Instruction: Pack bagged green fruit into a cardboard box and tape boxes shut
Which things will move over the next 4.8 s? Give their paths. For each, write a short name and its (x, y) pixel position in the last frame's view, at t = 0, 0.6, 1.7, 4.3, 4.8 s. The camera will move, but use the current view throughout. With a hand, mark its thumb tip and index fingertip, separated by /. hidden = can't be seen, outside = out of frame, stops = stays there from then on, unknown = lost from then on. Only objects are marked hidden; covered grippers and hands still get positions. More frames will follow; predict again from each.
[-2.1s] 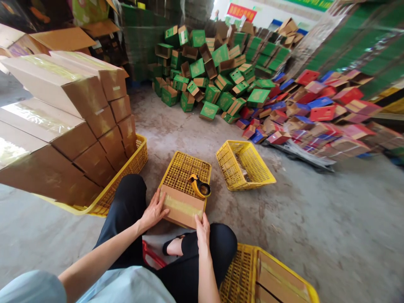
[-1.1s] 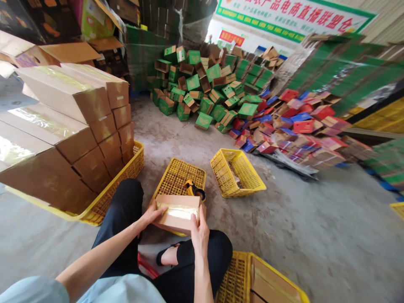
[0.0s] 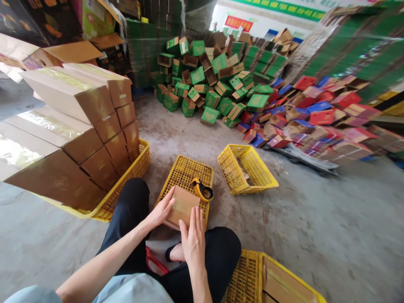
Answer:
taped brown cardboard box: (182, 208) (177, 206) (179, 205) (42, 100) (51, 101)
left hand: (176, 198)/(175, 187) (169, 196)/(170, 186) (176, 203)/(168, 184) outside outside
right hand: (181, 222)/(194, 206) (173, 215)/(180, 199) (174, 224)/(180, 210) (50, 134)/(80, 120) (53, 132)/(77, 114)

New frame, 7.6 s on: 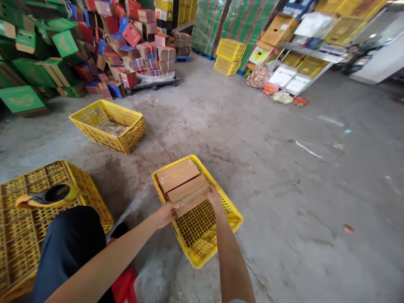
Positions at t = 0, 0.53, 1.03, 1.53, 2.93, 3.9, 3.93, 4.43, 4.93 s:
brown cardboard box with flaps: (189, 195) (190, 196) (193, 193) (67, 210) (3, 227) (5, 239) (6, 238) (1, 237) (12, 235)
left hand: (179, 205)/(179, 203) (174, 193)/(180, 200) (162, 188)/(171, 194) outside/(19, 207) outside outside outside outside outside

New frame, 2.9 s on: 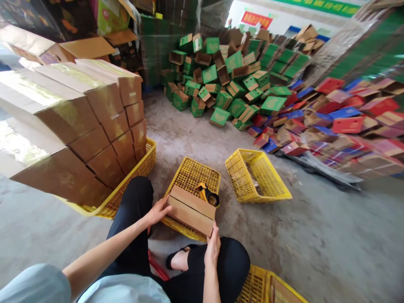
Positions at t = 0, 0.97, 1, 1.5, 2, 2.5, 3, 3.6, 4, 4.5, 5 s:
brown cardboard box with flaps: (191, 211) (188, 220) (189, 220) (188, 216) stops
left hand: (172, 206)/(171, 196) (163, 231)/(167, 229) (164, 231)/(167, 230) (164, 232)/(167, 230) (170, 226)/(169, 225) (186, 228)/(181, 224) (174, 213)/(174, 204) (178, 218)/(169, 194) (177, 224)/(167, 194) stops
right hand: (217, 228)/(214, 220) (200, 237)/(199, 236) (200, 236)/(199, 234) (200, 211)/(206, 198) (198, 207)/(207, 199) (202, 209)/(207, 199) (203, 208)/(207, 199) (203, 210)/(208, 199) (200, 222)/(215, 210) (226, 241)/(224, 226) (201, 226)/(215, 224)

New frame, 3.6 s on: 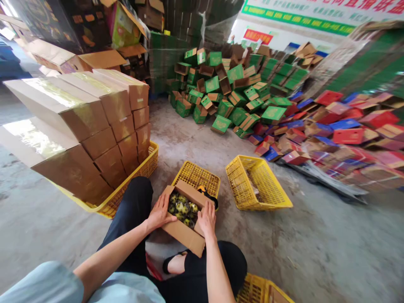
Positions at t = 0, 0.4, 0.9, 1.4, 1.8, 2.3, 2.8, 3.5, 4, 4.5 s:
bagged green fruit: (183, 209) (183, 209) (183, 209) (183, 209) (181, 207) (181, 207) (189, 216) (184, 211) stops
left hand: (177, 219)/(169, 195) (175, 224)/(167, 195) (175, 223)/(166, 196) (175, 223)/(167, 195) (175, 222)/(167, 196) (175, 220)/(168, 195) (184, 223)/(186, 214) (183, 220)/(183, 214) stops
right hand: (202, 212)/(207, 202) (198, 223)/(213, 212) (223, 243)/(221, 229) (198, 228)/(213, 227) (184, 220)/(185, 212) (185, 214)/(184, 207) (206, 226)/(207, 220) (184, 222)/(185, 214) (199, 223)/(196, 220) (189, 223)/(186, 222)

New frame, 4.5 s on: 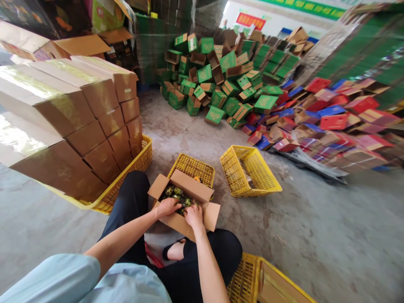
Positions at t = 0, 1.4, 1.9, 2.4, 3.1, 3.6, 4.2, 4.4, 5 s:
left hand: (180, 205)/(178, 204) (182, 202)/(184, 202) (179, 204)/(181, 199) (177, 203)/(179, 195) (171, 200)/(175, 201) (172, 200)/(175, 201) (171, 203)/(174, 203) (171, 203)/(175, 204) (173, 197)/(175, 198)
right hand: (186, 212)/(183, 211) (194, 204)/(191, 201) (187, 203)/(191, 202) (189, 200)/(190, 202) (191, 208)/(192, 197) (186, 194)/(185, 195) (194, 208)/(193, 207) stops

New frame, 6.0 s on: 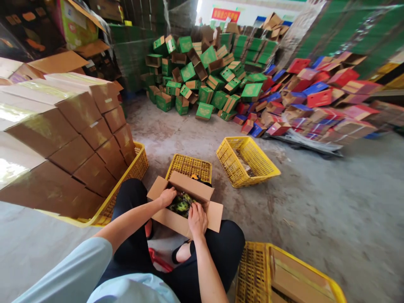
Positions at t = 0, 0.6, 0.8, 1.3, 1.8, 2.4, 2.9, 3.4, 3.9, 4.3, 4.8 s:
right hand: (192, 207)/(190, 203) (194, 206)/(192, 202) (194, 206)/(192, 202) (193, 206)/(191, 202) (192, 207)/(192, 202) (187, 202)/(186, 191) (183, 201)/(182, 193) (185, 191)/(184, 188) (192, 208)/(191, 198) (196, 195)/(195, 199) (193, 216)/(187, 209)

